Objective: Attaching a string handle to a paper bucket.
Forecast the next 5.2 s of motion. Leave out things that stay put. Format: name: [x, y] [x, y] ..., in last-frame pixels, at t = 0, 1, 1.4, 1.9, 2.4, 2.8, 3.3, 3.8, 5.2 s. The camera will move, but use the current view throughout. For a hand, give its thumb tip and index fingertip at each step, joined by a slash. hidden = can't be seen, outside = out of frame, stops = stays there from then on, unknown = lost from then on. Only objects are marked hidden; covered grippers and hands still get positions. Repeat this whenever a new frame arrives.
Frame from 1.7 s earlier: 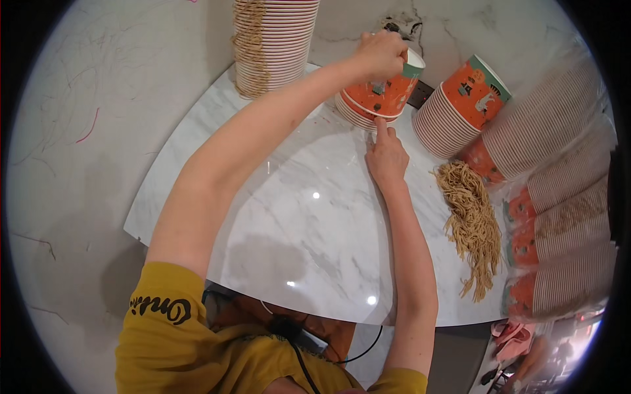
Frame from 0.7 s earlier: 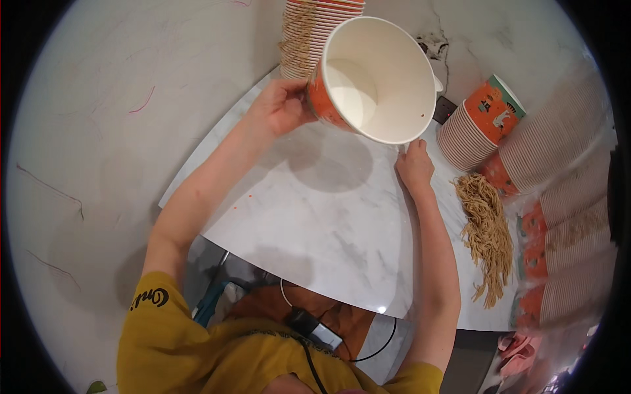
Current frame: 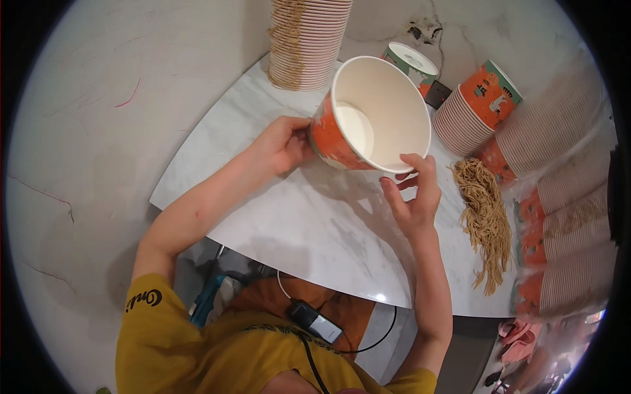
orange paper bucket: [367, 118] [368, 142] [380, 143] [376, 157] [379, 153] [380, 149] [381, 150] [377, 148] [386, 129]
left hand: [309, 121]/[319, 120] [325, 154]/[349, 144] [326, 141]/[350, 127] [356, 155]/[370, 152] [370, 169]/[387, 152] [371, 182]/[389, 162] [375, 185]/[391, 167] [378, 189]/[391, 171] [361, 141]/[386, 130]
right hand: [378, 180]/[403, 154] [425, 178]/[427, 143] [408, 173]/[404, 164] [415, 164]/[424, 140] [394, 176]/[408, 155] [384, 177]/[413, 158] [399, 175]/[418, 162] [396, 173]/[417, 161] [402, 172]/[402, 166]

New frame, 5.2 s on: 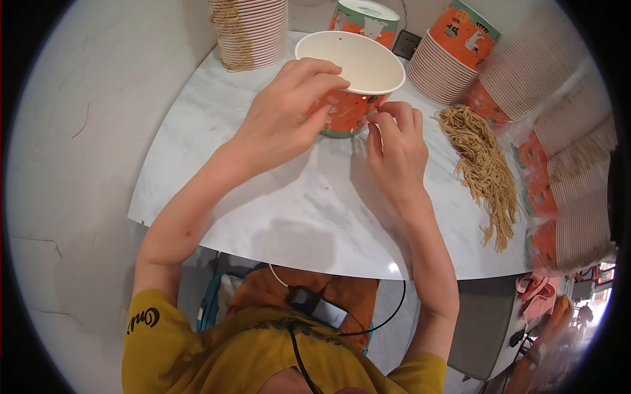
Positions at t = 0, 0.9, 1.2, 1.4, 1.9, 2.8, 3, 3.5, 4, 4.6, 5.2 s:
single piece of twine: hidden hidden hidden hidden hidden hidden hidden [397, 138] [408, 140] [387, 80] [361, 171]
bundle of twine strings: [483, 167] [483, 167] [491, 169] [491, 168] [488, 169] [478, 168] [478, 168] [478, 168] [478, 168] [486, 171] [501, 185]
left hand: [319, 104]/[343, 85] [325, 112]/[346, 86] [321, 113]/[346, 84] [322, 113]/[349, 85] [321, 118]/[347, 86] [329, 109]/[347, 85] [361, 149]/[375, 123] [393, 150]/[410, 145] [411, 137]/[420, 143] [412, 95]/[411, 105] [386, 144]/[387, 151]
right hand: [377, 130]/[375, 123] [469, 128]/[466, 124] [462, 140]/[458, 130] [460, 144]/[458, 134] [441, 138]/[441, 135] [369, 165]/[366, 159] [396, 138]/[395, 118] [404, 137]/[413, 108] [412, 138]/[431, 110] [466, 159]/[472, 138] [474, 156]/[483, 143]

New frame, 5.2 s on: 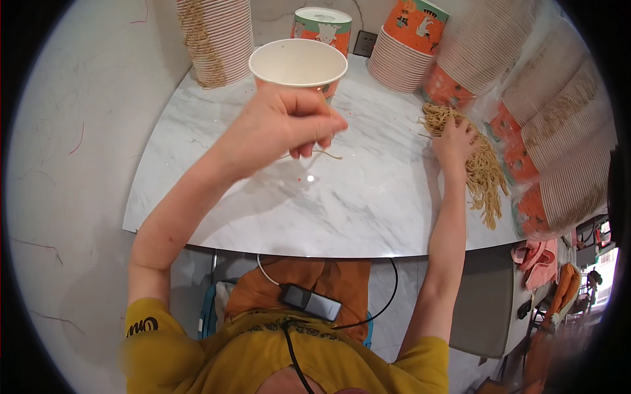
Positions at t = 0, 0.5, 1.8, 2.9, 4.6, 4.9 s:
single piece of twine: [317, 152] [282, 156] [319, 174] stops
bundle of twine strings: [475, 158] [462, 149] stops
left hand: [336, 125]/[339, 132] [310, 113]/[315, 117] [319, 136]/[330, 144] [316, 136]/[326, 158] [306, 146]/[304, 157] [307, 148]/[305, 158]
right hand: [443, 135]/[450, 122] [405, 118]/[397, 113] [344, 133]/[344, 134] [350, 123]/[350, 123] [323, 150]/[319, 146] [323, 150]/[320, 145]

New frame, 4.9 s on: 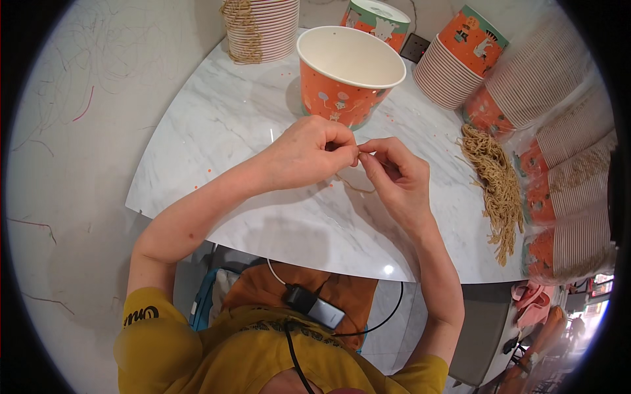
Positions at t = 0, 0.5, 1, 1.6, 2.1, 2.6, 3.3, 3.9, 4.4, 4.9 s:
left hand: [348, 155]/[344, 164] [355, 157]/[351, 166] [354, 154]/[355, 144] [354, 146]/[349, 149] [358, 144]/[350, 151] [357, 140]/[354, 146] [349, 152]/[354, 147] [350, 145]/[351, 156] [350, 149]/[362, 139] [345, 152]/[354, 146]
right hand: [365, 160]/[362, 154] [368, 157]/[368, 152] [372, 150]/[375, 150] [366, 155]/[367, 151] [362, 161]/[365, 147] [370, 153]/[371, 149] [370, 154]/[373, 153] stops

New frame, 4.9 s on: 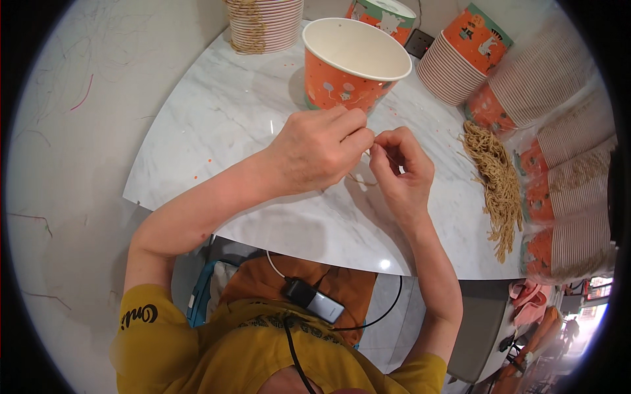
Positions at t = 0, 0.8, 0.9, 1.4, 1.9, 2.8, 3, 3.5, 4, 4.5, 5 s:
orange paper bucket: [351, 70] [359, 72] [354, 70] [348, 69] [349, 71] [342, 78] [345, 78] [320, 77] [322, 67] [348, 71] [375, 69]
single piece of twine: [357, 180] [363, 163] [361, 162] [359, 160] [359, 160] [361, 158] [363, 157] [361, 139] [368, 143] [371, 142] [357, 137]
left hand: [350, 144]/[360, 138] [359, 73]/[374, 59] [354, 73]/[369, 62] [358, 81]/[373, 77] [359, 84]/[374, 77] [372, 85]/[368, 90] [374, 88]/[366, 91] [351, 65]/[350, 63] [349, 114]/[349, 105] [343, 84]/[341, 67] [354, 94]/[351, 87]
right hand: [375, 149]/[378, 148] [388, 104]/[386, 105] [384, 101]/[383, 101] [382, 94]/[382, 95] [380, 94]/[382, 96] [378, 94]/[380, 101] [381, 95]/[381, 101] [359, 111]/[347, 114] [374, 99]/[361, 102] [374, 98]/[367, 105] [356, 112]/[349, 118]

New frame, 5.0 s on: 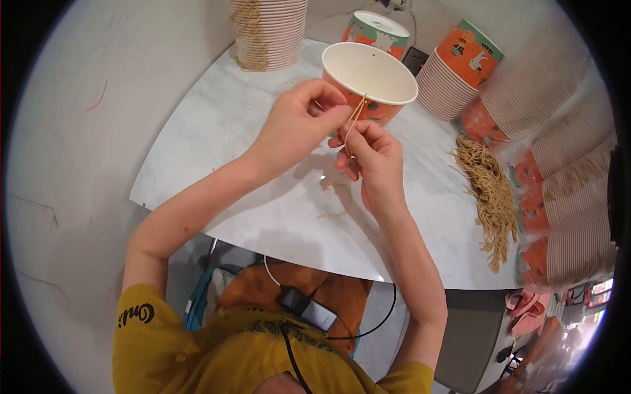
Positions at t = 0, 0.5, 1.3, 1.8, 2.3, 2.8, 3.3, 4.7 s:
orange paper bucket: [365, 89] [365, 92] [357, 91] [354, 90] [353, 89] [349, 86] [346, 86] [344, 89]
single piece of twine: [348, 152] [346, 154] [339, 152] [340, 156] [335, 179] [335, 179] [335, 178] [326, 158]
left hand: [345, 111]/[343, 105] [345, 116]/[343, 117] [339, 115]/[337, 117] [342, 122]/[348, 125] [334, 112]/[333, 116] [330, 118]/[331, 118] [326, 120]/[324, 112] [326, 117]/[332, 102]
right hand: [348, 128]/[341, 134] [347, 135]/[346, 140] [353, 144]/[352, 135] [356, 135]/[353, 120] [343, 124]/[343, 119] [338, 115]/[338, 111] [340, 112]/[339, 108] [347, 131]/[344, 122]

